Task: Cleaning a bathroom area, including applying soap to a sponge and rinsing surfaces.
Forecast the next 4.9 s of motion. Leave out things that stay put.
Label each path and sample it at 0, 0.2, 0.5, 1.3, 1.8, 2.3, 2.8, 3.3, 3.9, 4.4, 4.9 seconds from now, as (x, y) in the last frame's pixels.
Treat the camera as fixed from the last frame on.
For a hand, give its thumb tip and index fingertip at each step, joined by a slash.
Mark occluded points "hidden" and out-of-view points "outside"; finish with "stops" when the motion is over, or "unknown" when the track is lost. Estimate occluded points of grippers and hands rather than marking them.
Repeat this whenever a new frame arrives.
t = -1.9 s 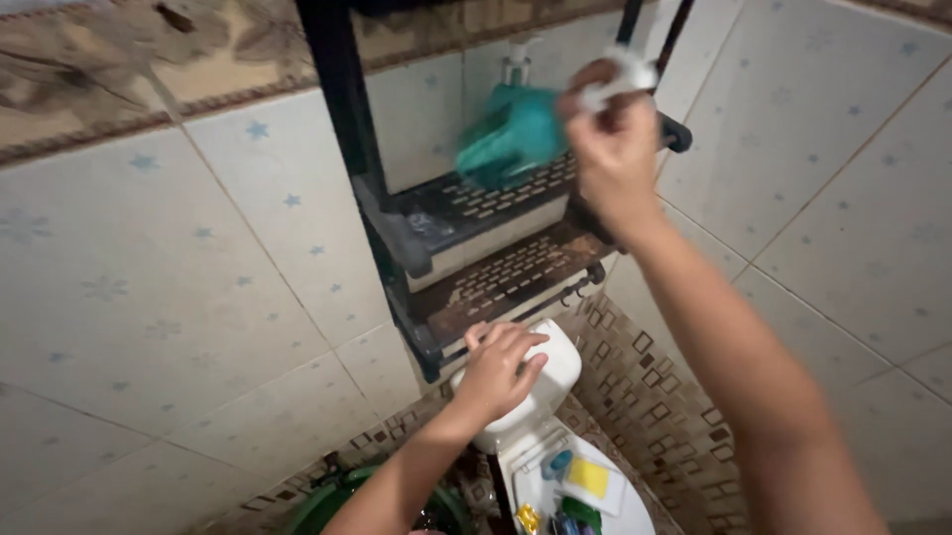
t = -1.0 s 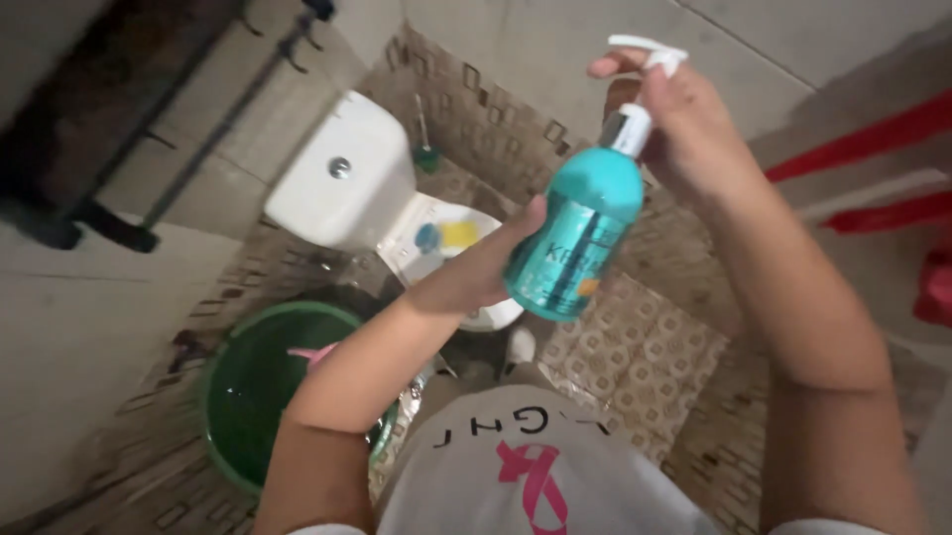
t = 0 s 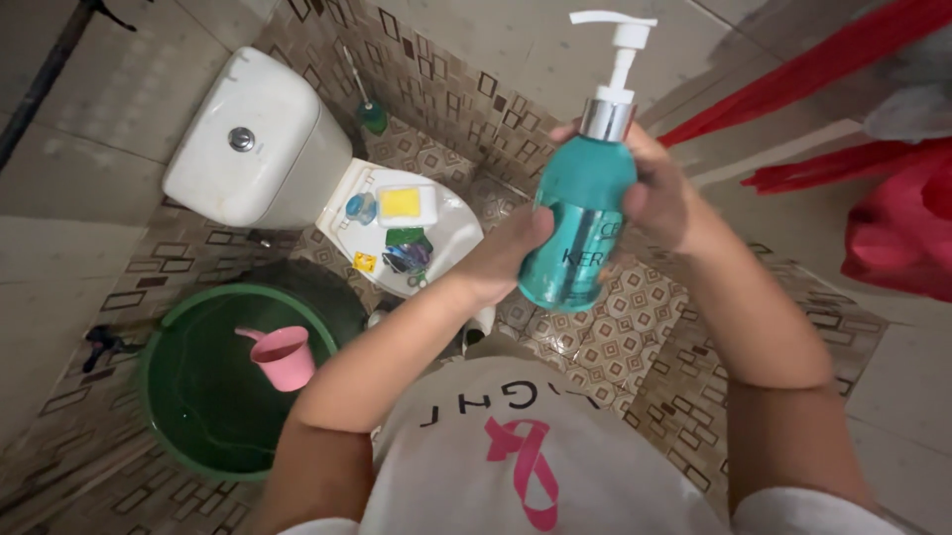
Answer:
teal pump bottle: (579, 220) (563, 212) (555, 222) (462, 274) (381, 343) (369, 421) (378, 426) (372, 435) (356, 421) (340, 419) (337, 411)
pink water dipper: (283, 358) (283, 358) (283, 358) (283, 358) (283, 358) (283, 358) (249, 386) (243, 399) (255, 404) (238, 433) (254, 417)
left hand: (535, 213)/(603, 214) (536, 205)/(562, 184) (486, 217)/(509, 211) (450, 273)/(452, 264) (359, 361)/(386, 329) (362, 436)/(367, 414) (368, 442)/(380, 412) (361, 460)/(366, 421) (345, 430)/(350, 415) (325, 434)/(328, 423) (324, 425)/(328, 413)
right hand: (631, 205)/(561, 138) (552, 220)/(542, 142) (542, 217)/(547, 170) (453, 253)/(460, 226) (391, 251)/(392, 257) (368, 322)/(361, 319) (325, 307)/(319, 301) (319, 334)/(335, 334) (338, 340)/(339, 335) (323, 374)/(316, 369) (324, 383)/(313, 374)

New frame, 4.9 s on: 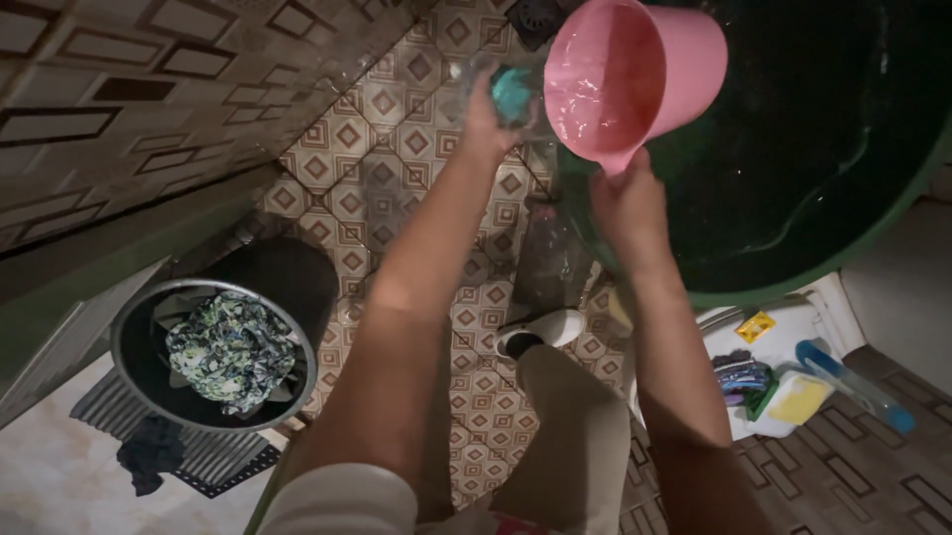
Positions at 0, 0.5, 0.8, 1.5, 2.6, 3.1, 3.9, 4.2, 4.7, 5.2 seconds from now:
teal pump bottle: (509, 94) (483, 147) (497, 212) (632, 307) (675, 320) (626, 303) (416, 161) (409, 159) (415, 146) (398, 176)
pink water dipper: (631, 77) (699, 83) (715, 90) stops
yellow and blue sponge: (799, 400) (799, 400) (799, 400) (830, 383) (843, 414) (814, 408) (450, 179) (501, 155) (513, 179) (430, 152)
left hand: (495, 62)/(512, 73) (489, 155)/(504, 158) (485, 196)/(514, 200) (631, 286)/(641, 309) (676, 304)/(679, 324) (620, 287)/(631, 309) (397, 164)/(450, 157) (422, 168)/(431, 145) (350, 122)/(369, 113) (373, 161)/(397, 138)
right hand: (598, 173)/(619, 150) (628, 152)/(632, 142) (697, 168)/(736, 144) (804, 396)/(841, 399) (840, 414)/(865, 411) (799, 403)/(822, 395) (432, 196)/(456, 138) (498, 151)/(492, 119) (508, 181)/(513, 128) (406, 194)/(413, 131)

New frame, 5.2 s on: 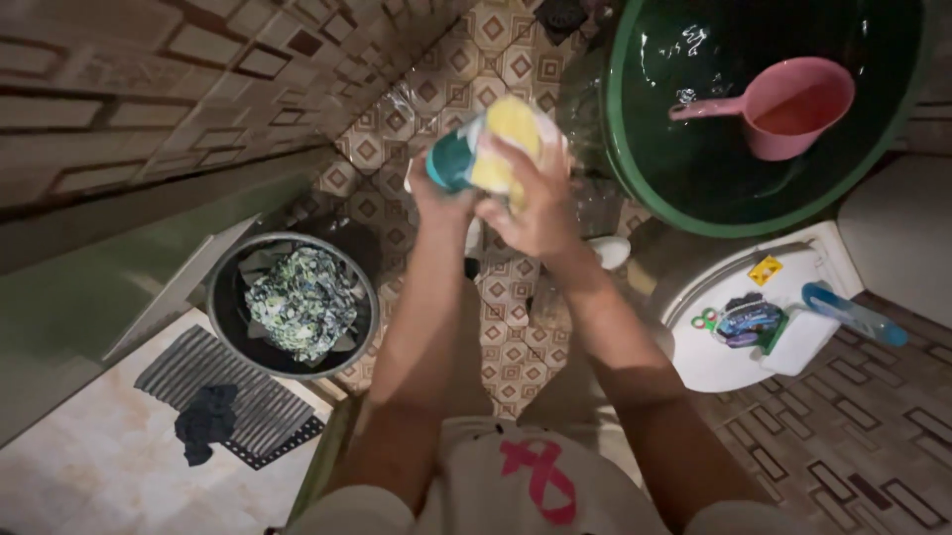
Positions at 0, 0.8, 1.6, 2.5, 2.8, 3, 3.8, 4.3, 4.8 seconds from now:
teal pump bottle: (454, 160) (442, 167) (429, 168) (460, 181) (465, 162) (453, 170) (467, 182) (473, 180) (458, 169)
yellow and blue sponge: (510, 146) (551, 150) (495, 194) (529, 153) (529, 168) (503, 177) (515, 172) (526, 159) (495, 202)
left hand: (432, 145)/(456, 126) (399, 169)/(417, 140) (388, 158)/(402, 138) (401, 160)/(416, 153) (406, 141)/(450, 125) (412, 140)/(453, 124) (434, 151)/(469, 144) (428, 151)/(462, 142) (418, 150)/(450, 141)
right hand: (493, 182)/(506, 128) (550, 161)/(543, 126) (503, 182)/(504, 142) (521, 147)/(521, 113) (528, 170)/(526, 125) (482, 197)/(518, 137) (506, 203)/(523, 174) (503, 189)/(512, 156) (496, 193)/(502, 173)

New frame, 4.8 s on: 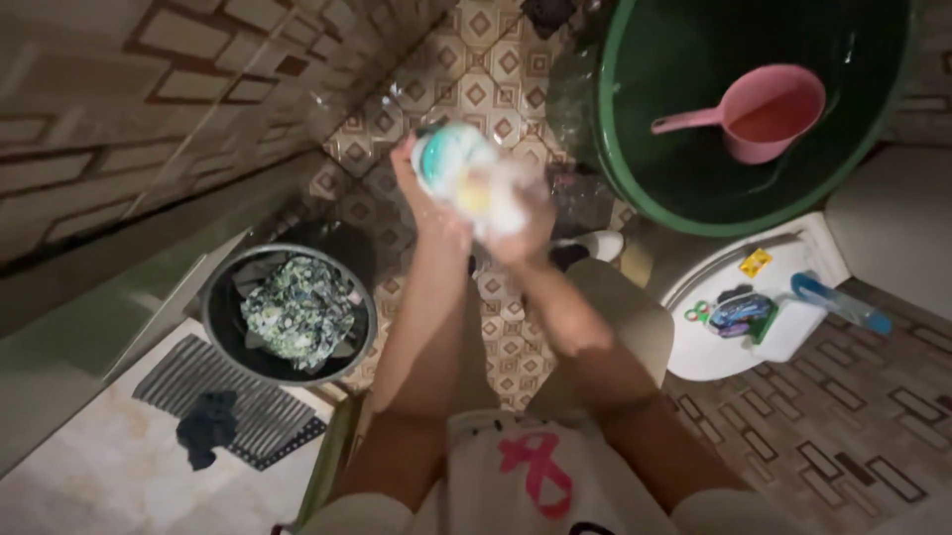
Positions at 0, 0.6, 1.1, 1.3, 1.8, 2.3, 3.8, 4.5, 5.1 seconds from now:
teal pump bottle: (448, 160) (450, 148) (440, 149) (452, 144) (456, 170) (474, 236) (483, 228) (481, 140) (492, 193)
yellow and blue sponge: (489, 198) (510, 175) (476, 199) (510, 142) (485, 158) (458, 160) (547, 128) (511, 184) (542, 161)
left hand: (405, 142)/(439, 132) (403, 119)/(451, 99) (404, 124)/(443, 117) (410, 125)/(440, 117) (415, 113)/(434, 98) (453, 150)/(476, 154) (499, 161)/(513, 128) (495, 138)/(463, 107) (488, 173)/(511, 157)
right hand: (490, 188)/(495, 167) (489, 181)/(497, 147) (483, 169)/(498, 150) (476, 163)/(484, 144) (450, 188)/(447, 155) (448, 164)/(427, 123) (520, 117)/(516, 88) (528, 149)/(555, 89) (527, 158)/(532, 110)

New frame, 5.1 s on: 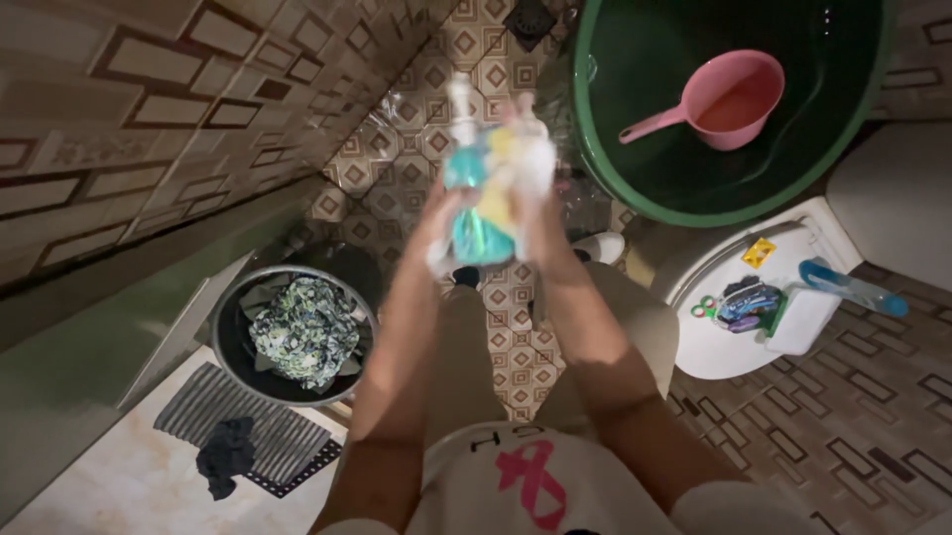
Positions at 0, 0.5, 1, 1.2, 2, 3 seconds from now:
teal pump bottle: (476, 205) (452, 185) (446, 171) (425, 167) (461, 167) (489, 217)
yellow and blue sponge: (515, 168) (526, 178) (495, 183) (449, 206) (632, 215) (772, 342)
left hand: (467, 186)/(493, 168) (427, 156)/(453, 151) (416, 154)/(440, 155) (424, 156)/(444, 154) (460, 176)/(451, 141) (528, 163)/(549, 177)
right hand: (500, 167)/(499, 121) (526, 193)/(528, 185) (464, 178)/(472, 159) (446, 189)/(466, 155) (606, 207)/(626, 199) (756, 327)/(771, 327)

